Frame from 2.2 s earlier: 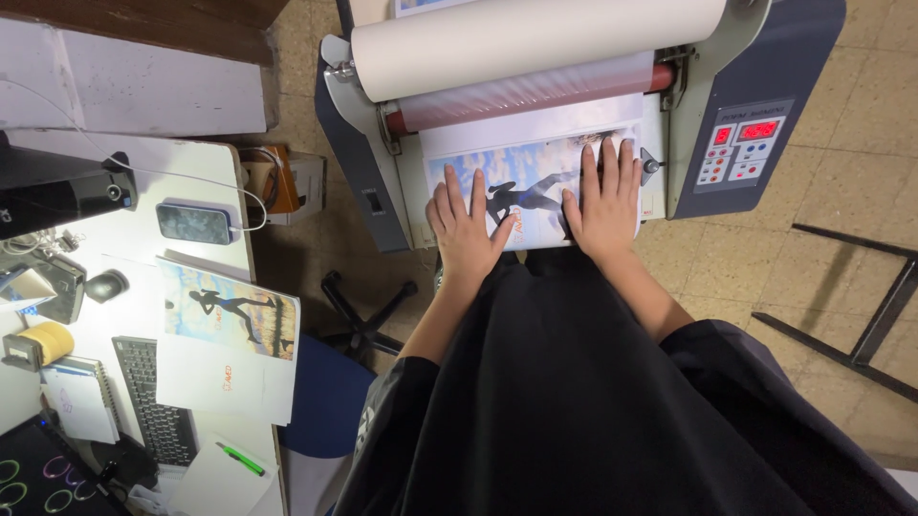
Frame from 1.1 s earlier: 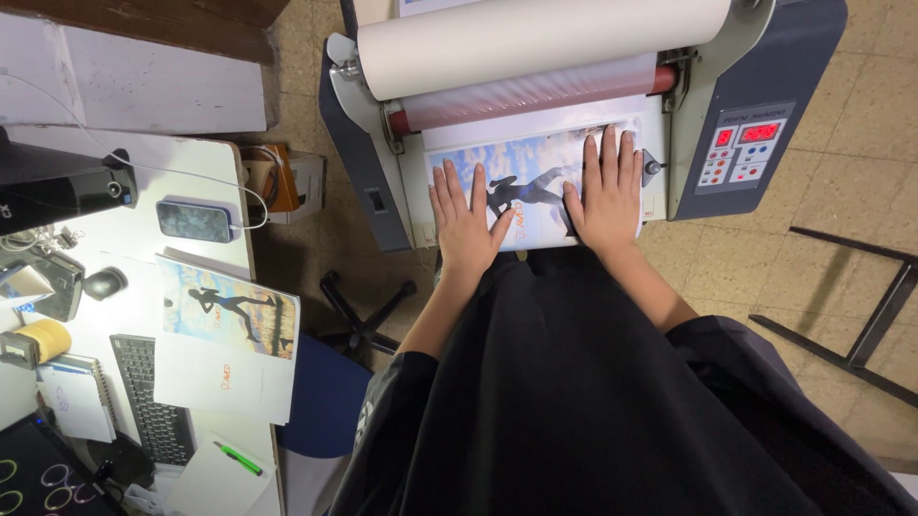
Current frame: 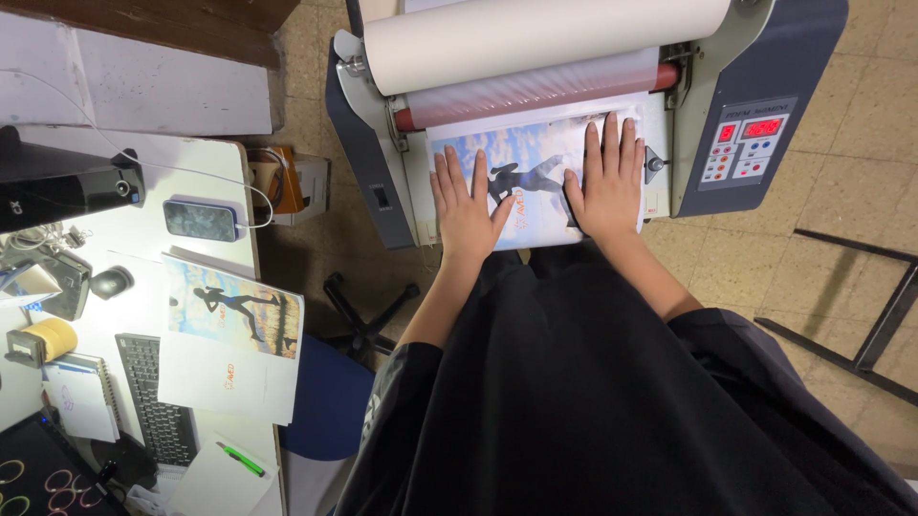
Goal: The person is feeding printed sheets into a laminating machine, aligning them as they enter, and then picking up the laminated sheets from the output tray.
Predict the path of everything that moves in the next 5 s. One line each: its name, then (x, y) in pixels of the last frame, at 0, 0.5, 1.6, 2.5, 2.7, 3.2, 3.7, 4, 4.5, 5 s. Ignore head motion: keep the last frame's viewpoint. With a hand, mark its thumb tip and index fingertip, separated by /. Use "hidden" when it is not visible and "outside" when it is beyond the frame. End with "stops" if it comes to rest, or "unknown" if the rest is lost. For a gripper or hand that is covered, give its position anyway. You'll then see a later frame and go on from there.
left hand: (517, 192)/(480, 150) (516, 187)/(479, 143) (516, 183)/(478, 139) (514, 183)/(484, 145) (513, 181)/(484, 143) (513, 176)/(484, 138) (514, 175)/(485, 136) (513, 181)/(485, 144) (514, 200)/(486, 166) (518, 199)/(488, 168)
right hand: (564, 168)/(590, 124) (565, 162)/(590, 117) (565, 158)/(589, 113) (566, 157)/(593, 122) (566, 155)/(592, 121) (567, 149)/(594, 115) (570, 147)/(596, 113) (577, 153)/(596, 114) (582, 181)/(602, 140) (590, 200)/(604, 159)

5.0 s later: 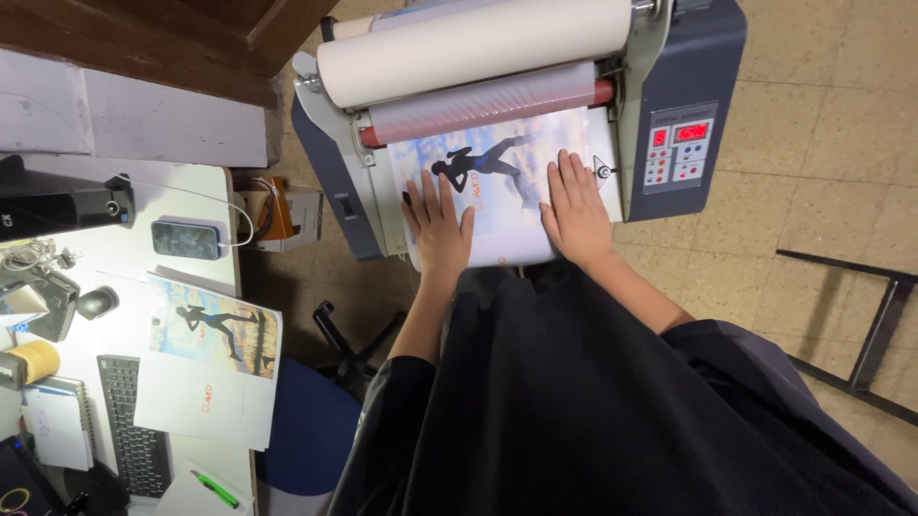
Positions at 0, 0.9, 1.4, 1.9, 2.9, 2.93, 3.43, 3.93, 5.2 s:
laminated sheet with runner photo and orange logo: hidden outside outside outside (475, 8) (477, 5) outside outside (468, 5)
left hand: (473, 203)/(442, 173) (364, 160)/(328, 172) (364, 151)/(331, 158) (365, 164)/(338, 169) (361, 163)/(334, 169) (361, 164)/(334, 169) (362, 159)/(333, 167) (364, 160)/(334, 171) (359, 164)/(336, 187)
right hand: (540, 203)/(550, 163) outside outside (455, 38)/(422, 31) outside outside outside outside (878, 41)/(910, 21)

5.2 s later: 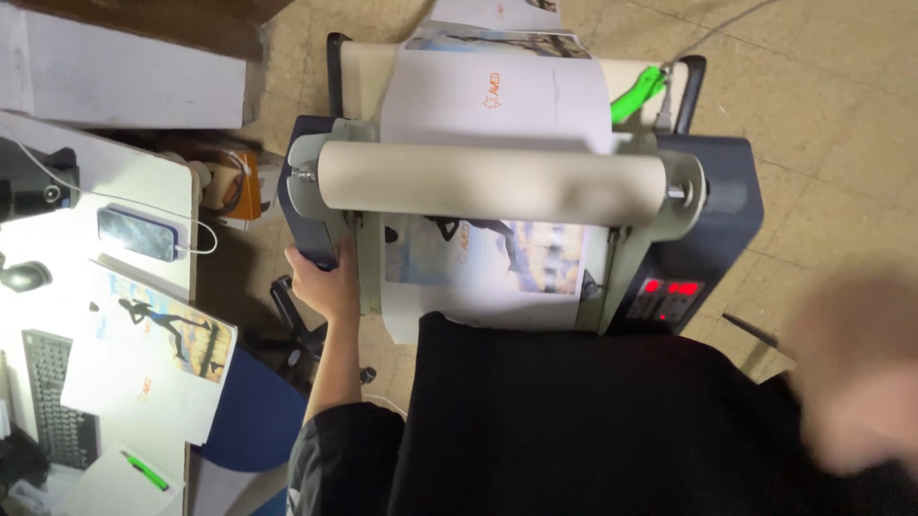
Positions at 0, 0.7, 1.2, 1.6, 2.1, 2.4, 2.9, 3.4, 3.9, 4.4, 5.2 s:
left hand: (344, 237)/(315, 256) (343, 248)/(309, 253) (337, 258)/(313, 264) (341, 256)/(309, 255) (346, 268)/(307, 260) (372, 345)/(363, 341) (404, 343)/(405, 341) (396, 361)/(399, 366) stops
right hand: (866, 356)/(898, 356) outside outside (534, 374)/(568, 362) (554, 360)/(557, 367) (553, 358)/(558, 368) (558, 360)/(560, 366) (560, 361)/(560, 362) (559, 365)/(556, 365) (561, 361)/(560, 361) (563, 355)/(561, 357)

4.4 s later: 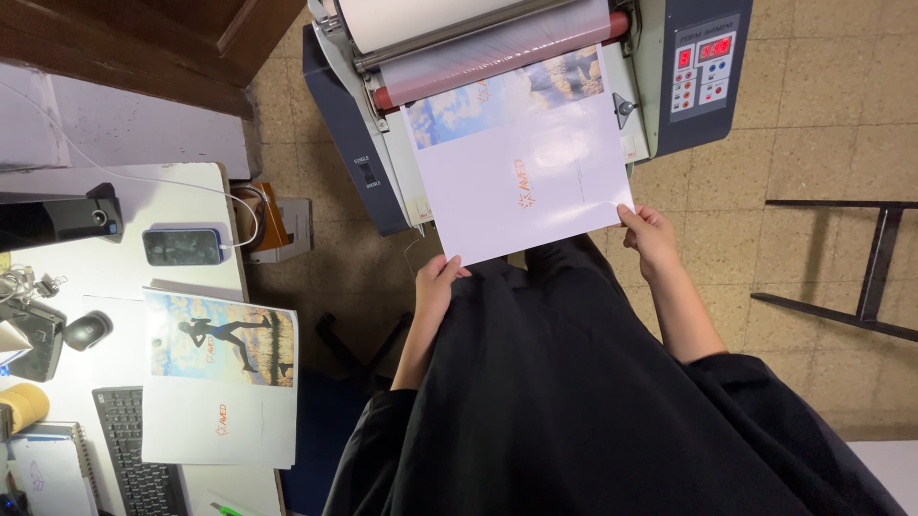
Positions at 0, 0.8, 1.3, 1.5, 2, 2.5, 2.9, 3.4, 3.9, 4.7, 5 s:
left hand: (457, 257)/(463, 268) (456, 253)/(462, 263) (455, 251)/(461, 259) (455, 249)/(460, 256) (454, 247)/(458, 253) (433, 200)/(429, 197) (428, 195)/(429, 195) (422, 193)/(426, 194) (420, 192)/(424, 195) (416, 190)/(424, 198) (439, 205)/(421, 190)
right hand: (623, 205)/(621, 210) (622, 199)/(621, 205) (621, 197)/(619, 200) (620, 195)/(619, 199) (621, 193)/(619, 197) (621, 190)/(620, 194) (621, 189)/(620, 192) (619, 187)/(618, 189) (618, 184)/(616, 187) (617, 180)/(616, 183) (622, 184)/(624, 179)

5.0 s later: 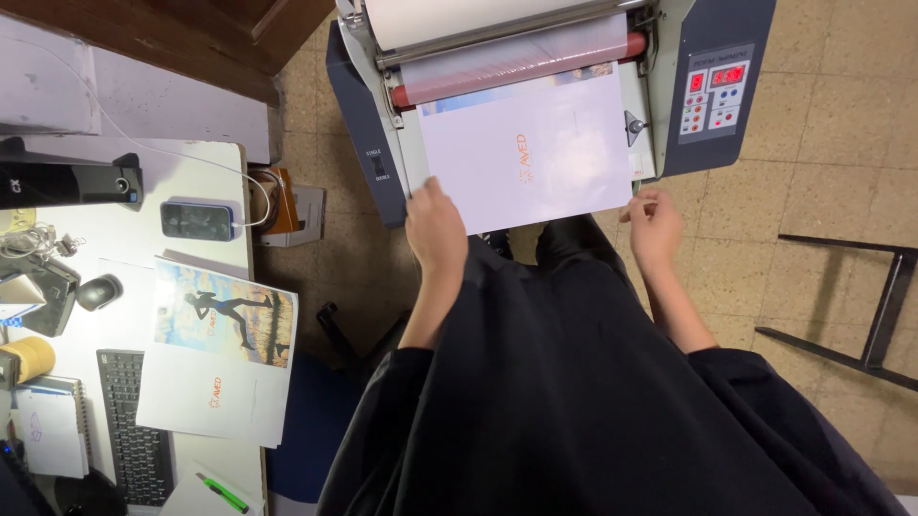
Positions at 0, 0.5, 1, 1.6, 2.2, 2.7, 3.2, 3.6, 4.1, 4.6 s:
printed sheet with runner photo and orange logo: (526, 149) (524, 148) (525, 147) (521, 145) (524, 140) (523, 138) stops
left hand: (447, 199)/(430, 182) (472, 193)/(428, 168) (472, 210)/(429, 178) (474, 173)/(428, 149) (479, 216)/(431, 186) (473, 182)/(425, 157) (477, 221)/(429, 189) (478, 196)/(429, 172) (470, 194)/(426, 165) (469, 194)/(427, 167)
right hand: (629, 197)/(632, 193) (607, 182)/(605, 129) (624, 199)/(629, 147) (621, 157)/(625, 111) (630, 202)/(630, 156) (620, 165)/(623, 123) (622, 207)/(629, 160) (619, 183)/(627, 138) stops

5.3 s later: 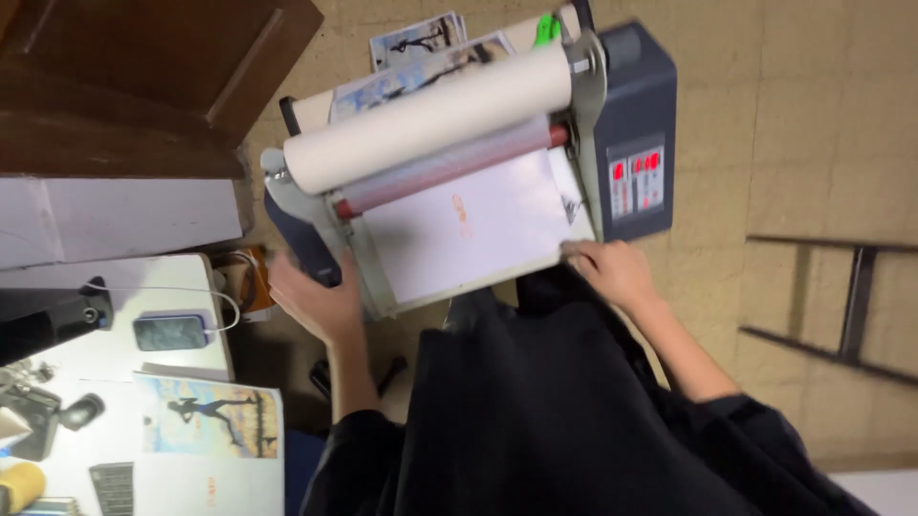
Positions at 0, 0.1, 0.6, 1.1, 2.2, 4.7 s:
printed sheet with runner photo and orange logo: (470, 226) (470, 226) (470, 226) (454, 180) (455, 170) (486, 198)
printed sheet with runner photo and orange logo: (209, 456) (209, 456) (209, 456) (209, 456) (209, 456) (193, 481)
left hand: (346, 254)/(297, 250) (349, 246)/(286, 242) (335, 221)/(302, 231) (336, 243)/(311, 251) (339, 235)/(315, 242) (225, 433)/(230, 436)
right hand: (586, 257)/(574, 242) (616, 214)/(602, 207) outside (500, 70)/(455, 82) (496, 23)/(500, 11) (586, 340)/(587, 335)

